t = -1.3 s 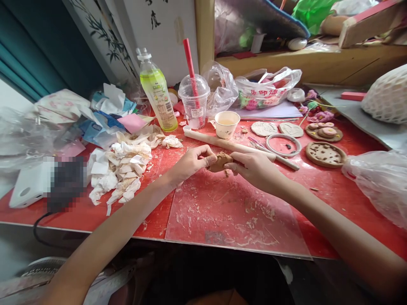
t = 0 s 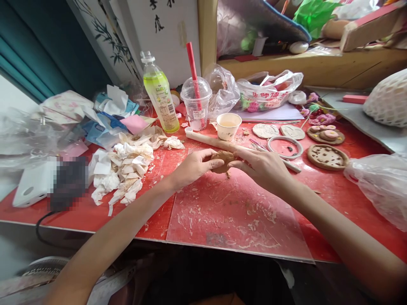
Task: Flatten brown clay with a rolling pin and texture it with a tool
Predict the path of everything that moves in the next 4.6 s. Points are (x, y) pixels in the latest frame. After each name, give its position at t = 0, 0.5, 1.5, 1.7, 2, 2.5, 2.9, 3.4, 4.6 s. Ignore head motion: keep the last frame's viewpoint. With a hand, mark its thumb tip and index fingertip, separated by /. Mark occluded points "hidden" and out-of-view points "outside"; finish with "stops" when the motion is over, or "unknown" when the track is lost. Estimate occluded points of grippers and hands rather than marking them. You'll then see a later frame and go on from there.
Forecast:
brown clay lump: (222, 162) (225, 156) (221, 158) (221, 165) (222, 158) (221, 161) (222, 161) (220, 161) (218, 150)
left hand: (225, 160)/(225, 162) (225, 154)/(227, 161) (228, 164)/(226, 157) (224, 165)/(222, 165) (219, 154)/(219, 156) (223, 164)/(223, 160) (220, 153)/(222, 161) (218, 154)/(214, 163) (217, 151)/(217, 149)
right hand: (229, 159)/(231, 159) (224, 163)/(220, 167) (224, 164)/(230, 170) (225, 167)/(231, 173) (223, 165)/(224, 164) (228, 158)/(226, 161) (224, 163)/(234, 172) (221, 169)/(218, 166) (235, 153)/(230, 146)

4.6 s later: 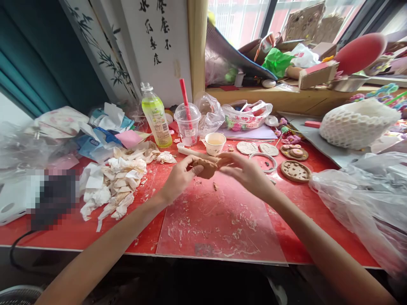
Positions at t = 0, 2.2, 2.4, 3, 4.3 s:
brown clay lump: (205, 168) (212, 188) stops
left hand: (205, 167)/(205, 165) (223, 131)/(216, 164) (219, 122)/(217, 157) (195, 124)/(196, 157) (188, 149)/(184, 174)
right hand: (219, 169)/(216, 162) (226, 165)/(208, 161) (232, 157)/(207, 159) (249, 144)/(231, 161) (207, 140)/(219, 169)

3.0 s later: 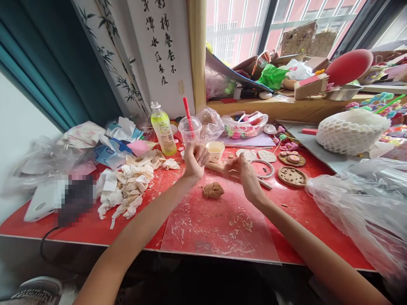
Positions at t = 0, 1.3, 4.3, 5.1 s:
left hand: (195, 136)/(197, 163) (190, 157)/(187, 179) unknown
right hand: (243, 152)/(228, 167) (206, 149)/(217, 174) (177, 174)/(188, 170) (199, 158)/(201, 161)

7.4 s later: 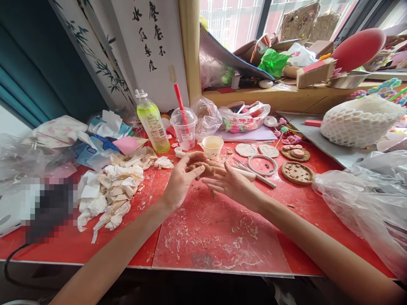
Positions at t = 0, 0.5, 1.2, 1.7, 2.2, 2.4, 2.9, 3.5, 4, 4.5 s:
brown clay lump: (202, 169) (205, 180) (204, 186) (195, 191) (194, 187) (195, 187) (196, 187) stops
metal sculpting tool: (259, 177) (259, 177) (259, 177) (258, 177) (259, 165) (248, 159) (224, 183) (221, 181) (223, 186) (222, 192)
left hand: (206, 166)/(206, 156) (209, 170)/(212, 168) (209, 179)/(207, 185) (201, 190)/(199, 190) (198, 167)/(196, 169) (198, 166)/(198, 169) (200, 169)/(199, 172) (203, 171)/(202, 173) (204, 172)/(203, 176) (205, 174)/(203, 177)
right hand: (224, 162)/(206, 163) (220, 169)/(210, 160) (251, 150)/(249, 153) (252, 169)/(256, 173) (256, 160)/(259, 162) (247, 160)/(246, 160) (225, 178)/(217, 166) (222, 170)/(231, 180) (223, 173)/(235, 182) (220, 179)/(233, 188)

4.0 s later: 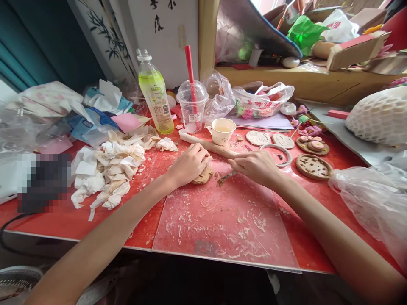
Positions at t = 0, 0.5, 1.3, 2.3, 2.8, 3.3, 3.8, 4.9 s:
metal sculpting tool: (231, 174) (230, 180) (226, 173) (229, 182) (218, 174) stops
left hand: (211, 158)/(209, 162) (212, 159)/(208, 162) (212, 160)/(209, 163) (221, 186)/(222, 176) (204, 160)/(206, 165) (206, 167)/(208, 162) (205, 163)/(208, 167) (201, 161)/(207, 165)
right hand: (232, 160)/(243, 171) (228, 166)/(240, 177) (228, 160)/(238, 172) (229, 168)/(242, 181) (221, 169)/(221, 171) (220, 171)/(221, 169) (221, 168)/(222, 166) (221, 169)/(222, 171)

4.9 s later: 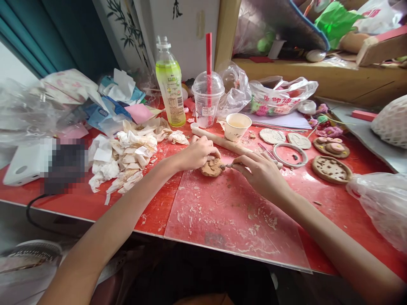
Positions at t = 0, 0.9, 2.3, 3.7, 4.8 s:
brown clay lump: (212, 167) (211, 168) (222, 165) (223, 166) (223, 169)
metal sculpting tool: (233, 166) (236, 161) (242, 155) (240, 153) (243, 155)
left hand: (212, 156)/(218, 160) (213, 156)/(212, 160) (222, 160)/(227, 156) (231, 163)/(229, 158) (228, 174)/(225, 160)
right hand: (233, 165)/(234, 166) (239, 161)/(241, 161) (253, 153)/(256, 157) (243, 156)/(239, 155) (244, 155)/(237, 154)

